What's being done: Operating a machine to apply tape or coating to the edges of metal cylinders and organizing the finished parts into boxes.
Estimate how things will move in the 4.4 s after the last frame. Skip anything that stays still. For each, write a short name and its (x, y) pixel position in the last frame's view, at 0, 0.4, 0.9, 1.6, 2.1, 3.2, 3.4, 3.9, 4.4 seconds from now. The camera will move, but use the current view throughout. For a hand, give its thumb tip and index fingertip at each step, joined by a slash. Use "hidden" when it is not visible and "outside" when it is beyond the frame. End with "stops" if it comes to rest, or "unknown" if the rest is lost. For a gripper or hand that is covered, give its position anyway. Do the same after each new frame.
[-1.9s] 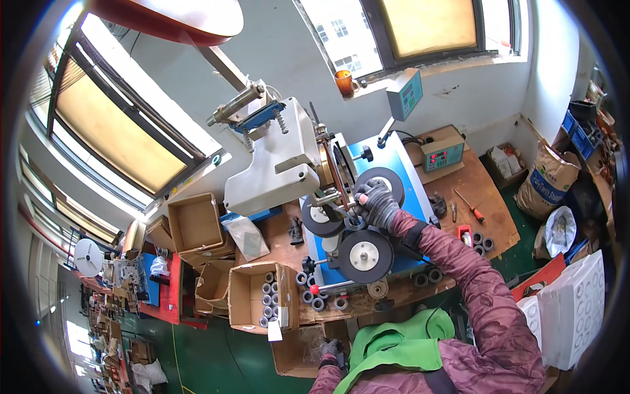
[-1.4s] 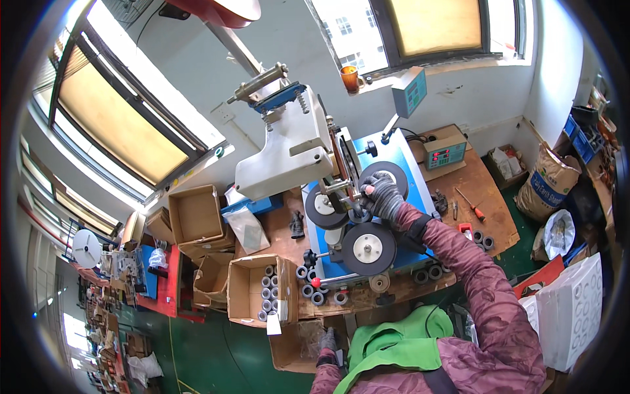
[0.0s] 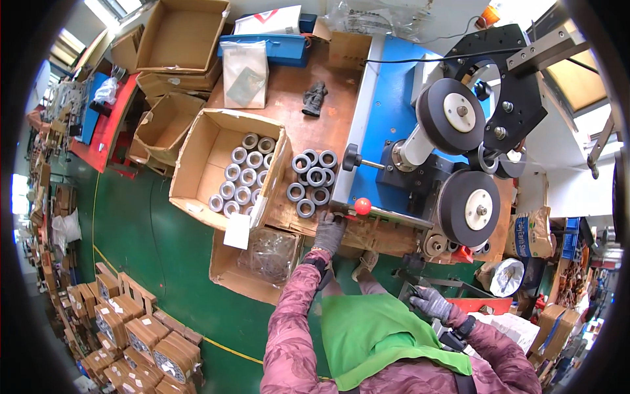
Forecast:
tape-wrapped metal ring: (336, 218) (327, 281) (245, 292) (243, 309) (221, 293) (260, 280) (258, 291) (249, 298) (248, 289)
small dark scissors: (414, 292) (358, 274) outside (172, 370) (175, 361) (270, 297) (256, 312) (271, 300) (396, 236)
left hand: (339, 227)/(343, 218) (329, 288)/(324, 270) (243, 313)/(231, 287) (231, 334)/(222, 303) (214, 314)/(220, 304) (255, 280)/(256, 277) (251, 292)/(253, 289) (241, 298)/(245, 293) (245, 288)/(248, 286)
right hand: (412, 300)/(407, 299) (354, 263)/(347, 263) (273, 343)/(260, 342) (227, 297)/(227, 299) (216, 291)/(214, 296) (283, 276)/(286, 286) (268, 288)/(271, 301) (273, 277)/(277, 286) (388, 237)/(394, 234)

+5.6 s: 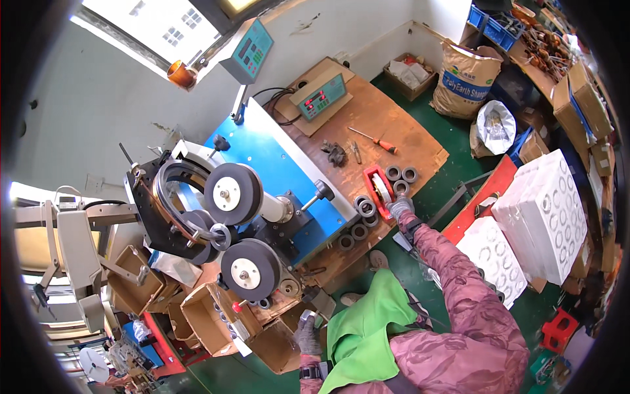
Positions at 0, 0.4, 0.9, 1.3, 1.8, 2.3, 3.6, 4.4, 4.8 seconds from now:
tape-wrapped metal ring: (311, 318) (317, 309) (311, 321) (315, 323) (309, 313) (303, 326) (320, 290) (322, 304) (324, 310)
left hand: (311, 319)/(309, 313) (316, 310)/(316, 305) (313, 320)/(311, 315) (320, 321)/(317, 316) (313, 320)/(311, 311) (306, 335)/(306, 320) (328, 310)/(318, 301) (330, 311)/(323, 302) (331, 317)/(324, 310)
right hand: (387, 204)/(399, 198) (394, 230)/(394, 229) (387, 215)/(391, 226) (394, 221)/(393, 221) (336, 308)/(341, 303) (323, 328)/(319, 310) (322, 291)/(323, 277) (389, 227)/(390, 220) (390, 208)/(394, 201)

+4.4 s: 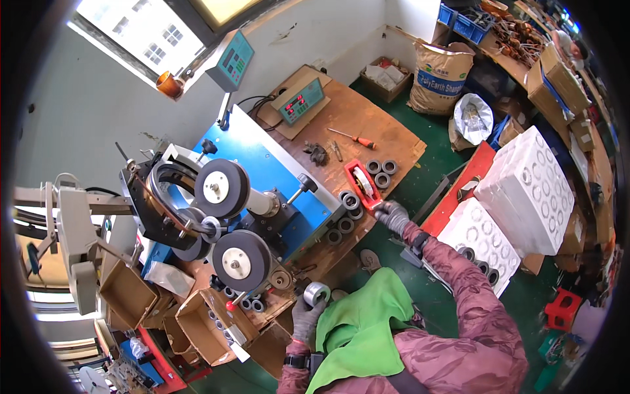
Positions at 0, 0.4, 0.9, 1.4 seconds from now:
right hand: (375, 217)/(375, 211) (375, 201)/(378, 194) (377, 209)/(386, 207) (380, 211)/(386, 205)

